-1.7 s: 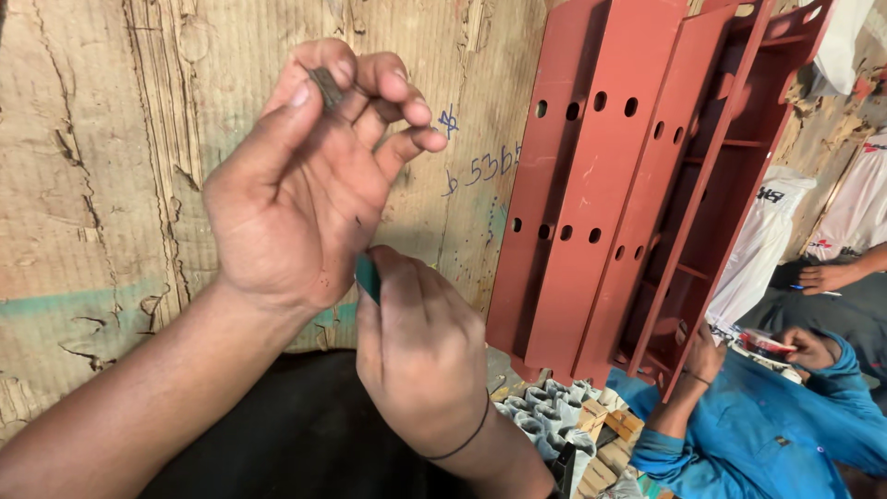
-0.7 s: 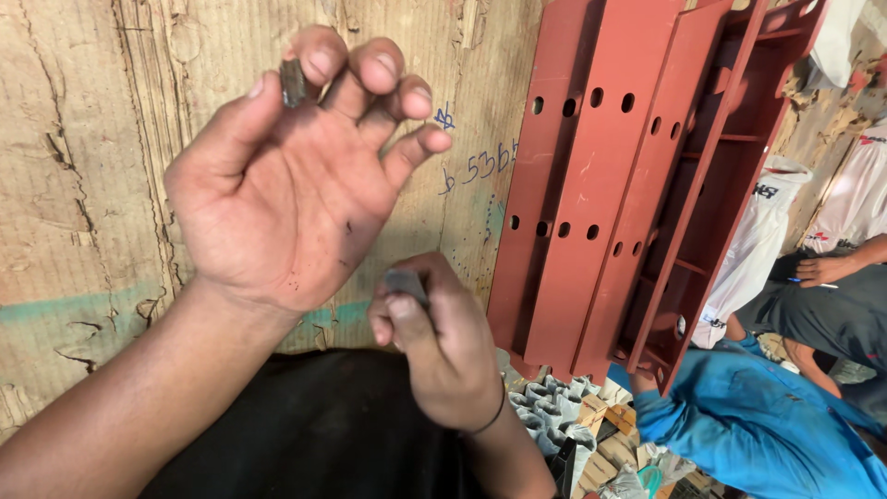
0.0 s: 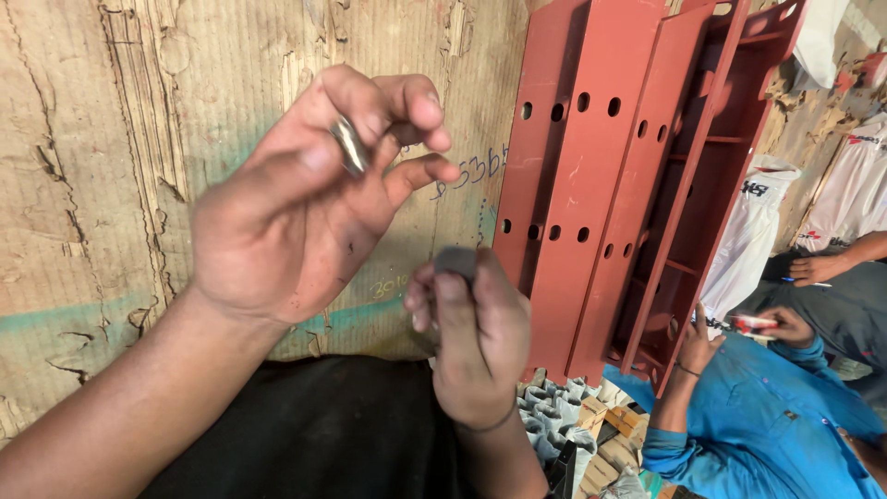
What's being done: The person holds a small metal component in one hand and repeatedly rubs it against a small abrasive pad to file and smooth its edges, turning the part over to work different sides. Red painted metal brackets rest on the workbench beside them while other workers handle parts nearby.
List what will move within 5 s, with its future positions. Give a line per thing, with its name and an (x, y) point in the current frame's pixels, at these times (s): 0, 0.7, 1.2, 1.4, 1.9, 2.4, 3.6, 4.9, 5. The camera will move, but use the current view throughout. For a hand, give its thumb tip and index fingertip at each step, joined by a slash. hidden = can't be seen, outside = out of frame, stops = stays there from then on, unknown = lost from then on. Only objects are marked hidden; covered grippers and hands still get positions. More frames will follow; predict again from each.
small threaded metal part: (349, 146) (430, 265) (425, 257) (435, 249) (436, 255) (442, 261) (442, 275) (427, 295) (424, 291)
flat green-grey abrasive strip: (456, 263) (446, 300) (439, 281) (452, 258) (467, 296) (461, 270) (456, 286) (455, 327) (446, 323)
left hand: (331, 155)/(356, 172) (411, 285)/(431, 244) (421, 285)/(415, 246) (427, 270)/(421, 237) (422, 277)/(426, 239) (435, 286)/(432, 252) (443, 294)/(437, 263) (420, 310)/(429, 273) (417, 311)/(424, 273)
right hand: (444, 272)/(427, 280) (443, 300)/(452, 285) (442, 285)/(448, 258) (457, 266)/(461, 231) (465, 289)/(469, 267) (465, 274)/(468, 251) (461, 295)/(468, 261) (454, 319)/(460, 295) (452, 315)/(457, 288)

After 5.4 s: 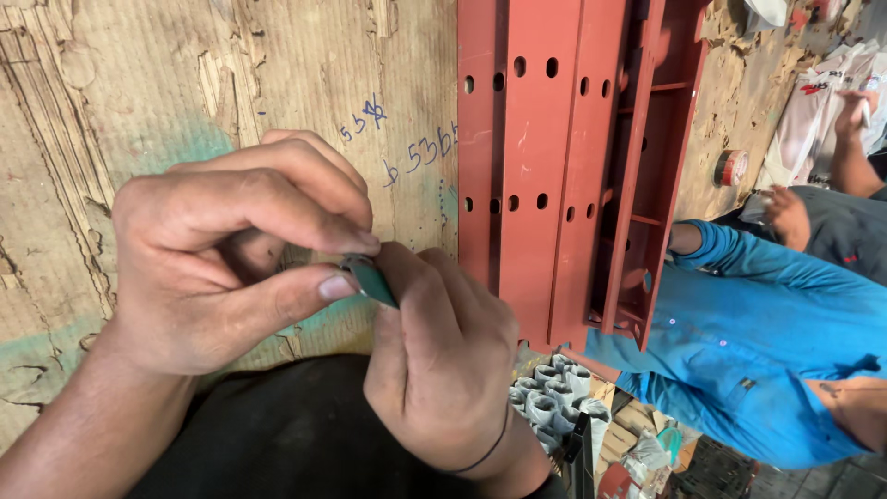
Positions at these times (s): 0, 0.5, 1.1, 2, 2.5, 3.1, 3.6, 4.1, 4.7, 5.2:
small threaded metal part: (352, 265) (353, 287) (342, 263) (350, 294) (329, 310) (347, 302) (358, 282) (382, 307) (269, 143) (209, 106)
flat green-grey abrasive strip: (373, 283) (421, 319) (410, 314) (391, 300) (402, 342) (380, 323) (395, 295) (425, 301) (339, 277) (283, 315)
left hand: (358, 282)/(345, 250) (331, 300)/(348, 267) (318, 268)/(345, 235) (337, 326)/(336, 269) (314, 353)/(318, 283) (341, 345)/(329, 287) (358, 311)/(333, 275) (374, 341)/(365, 279) (242, 140)/(255, 157) (174, 102)/(204, 126)
right hand: (386, 290)/(388, 248) (400, 303)/(386, 296) (392, 302)/(375, 292) (371, 318)/(357, 332) (380, 328)/(380, 322) (374, 312)/(377, 297) (384, 311)/(384, 308) (429, 327)/(409, 346) (349, 291)/(347, 264) (318, 334)/(299, 268)

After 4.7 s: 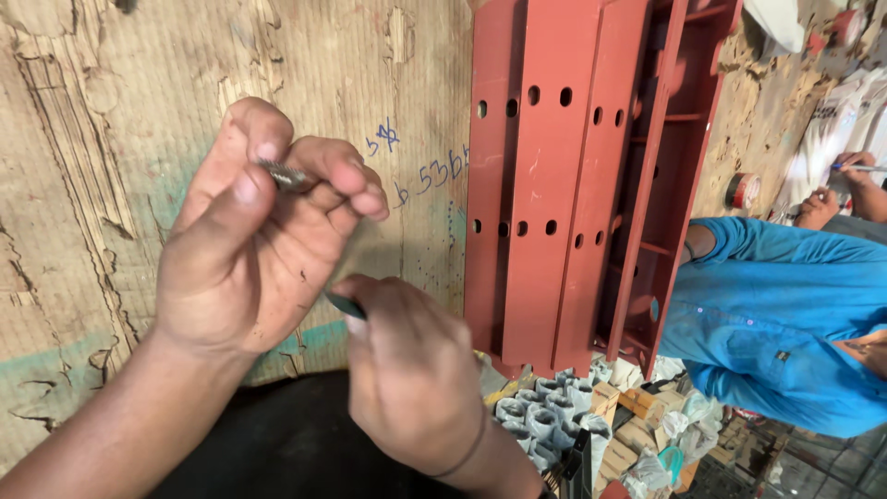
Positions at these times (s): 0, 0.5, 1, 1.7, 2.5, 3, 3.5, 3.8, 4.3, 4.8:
small threaded metal part: (284, 175) (227, 135) (343, 264) (381, 316) (379, 310) (387, 340) (393, 327) (396, 306) (409, 316) (415, 345)
flat green-grey abrasive strip: (346, 305) (289, 336) (463, 336) (417, 332) (408, 311) (445, 336) (427, 335) (425, 316) (433, 320) (447, 346)
left hand: (258, 172)/(270, 187) (193, 132)/(221, 155) (340, 288)/(337, 248) (377, 333)/(357, 300) (372, 328)/(365, 304) (370, 353)/(365, 323) (394, 344)/(381, 307) (395, 317)/(376, 289) (404, 326)/(400, 250) (405, 362)/(402, 319)
right hand: (356, 318)/(356, 292) (323, 356)/(306, 290) (448, 335)/(440, 326) (417, 334)/(412, 324) (406, 335)/(400, 357) (440, 349)/(419, 362) (419, 333)/(418, 328) (416, 312)/(417, 297) (428, 338)/(409, 345) (440, 357)/(423, 362)

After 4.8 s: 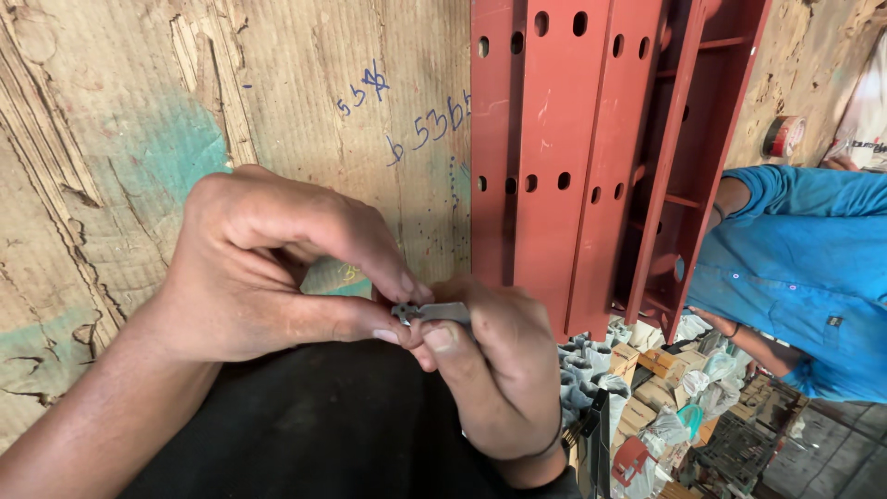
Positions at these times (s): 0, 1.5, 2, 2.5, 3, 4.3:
small threaded metal part: (405, 312) (377, 218) (244, 99) (222, 88) (372, 272) (363, 262)
flat green-grey abrasive strip: (445, 312) (436, 311) (314, 269) (296, 340) (437, 317) (385, 292)
left hand: (395, 331)/(389, 283) (361, 229)/(376, 181) (202, 116)/(236, 96) (189, 114)/(212, 87) (356, 287)/(365, 221) (351, 282)/(355, 246)
right hand: (436, 323)/(420, 329) (418, 320)/(405, 327) (330, 286)/(329, 239) (317, 346)/(295, 305) (425, 309)/(423, 296) (404, 304)/(406, 257)

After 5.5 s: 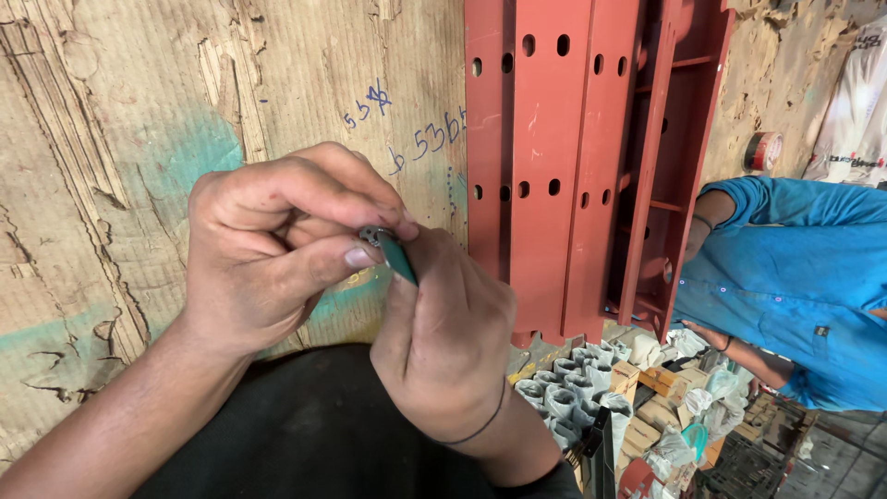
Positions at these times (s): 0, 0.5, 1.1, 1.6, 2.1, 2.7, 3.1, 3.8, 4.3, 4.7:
small threaded metal part: (371, 237) (378, 234) (385, 244) (385, 237) (367, 249) (362, 259) (352, 244) (364, 256) (287, 170) (271, 155)
flat green-grey abrasive strip: (398, 258) (397, 261) (412, 268) (412, 247) (438, 275) (386, 283) (371, 263) (425, 281) (344, 253) (381, 233)
left hand: (369, 248)/(365, 232) (377, 248)/(370, 230) (382, 251)/(378, 231) (377, 244)/(377, 224) (363, 273)/(357, 229) (364, 288)/(355, 254) (355, 268)/(347, 231) (359, 277)/(349, 239) (263, 188)/(287, 166) (250, 177)/(273, 156)
right hand: (399, 255)/(402, 230) (404, 267)/(405, 245) (406, 265)/(411, 244) (408, 251)/(410, 226) (416, 277)/(401, 276) (391, 289)/(388, 269) (382, 268)/(384, 236) (408, 280)/(396, 269) (343, 267)/(341, 274) (377, 250)/(375, 273)

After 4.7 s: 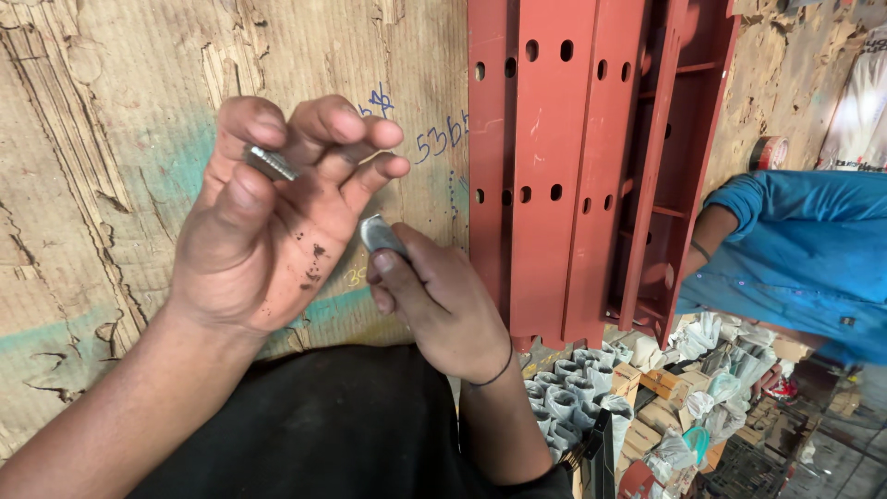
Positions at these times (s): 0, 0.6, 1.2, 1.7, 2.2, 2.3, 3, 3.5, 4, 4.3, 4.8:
small threaded metal part: (272, 162) (362, 256) (369, 266) (369, 268) (379, 310) (377, 314) (372, 312) (401, 342) (402, 327) (400, 324) (405, 316)
flat green-grey abrasive strip: (383, 237) (408, 276) (404, 281) (401, 276) (433, 320) (431, 318) (404, 323) (449, 332) (433, 334) (432, 327) (466, 295)
left hand: (251, 183)/(274, 163) (358, 286)/(350, 250) (368, 293)/(356, 265) (368, 293)/(364, 262) (364, 339)/(365, 304) (361, 337)/(365, 298) (365, 337)/(358, 306) (389, 363)/(388, 329) (400, 352)/(388, 318) (402, 342)/(390, 309) (405, 350)/(400, 293)
right hand: (378, 254)/(376, 277) (403, 281)/(405, 278) (400, 283)/(401, 280) (391, 289)/(398, 287) (425, 330)/(411, 356) (421, 323)/(410, 336) (392, 319)/(401, 317) (446, 347)/(437, 370) (422, 332)/(429, 330) (415, 331)/(423, 335) (468, 312)/(442, 340)

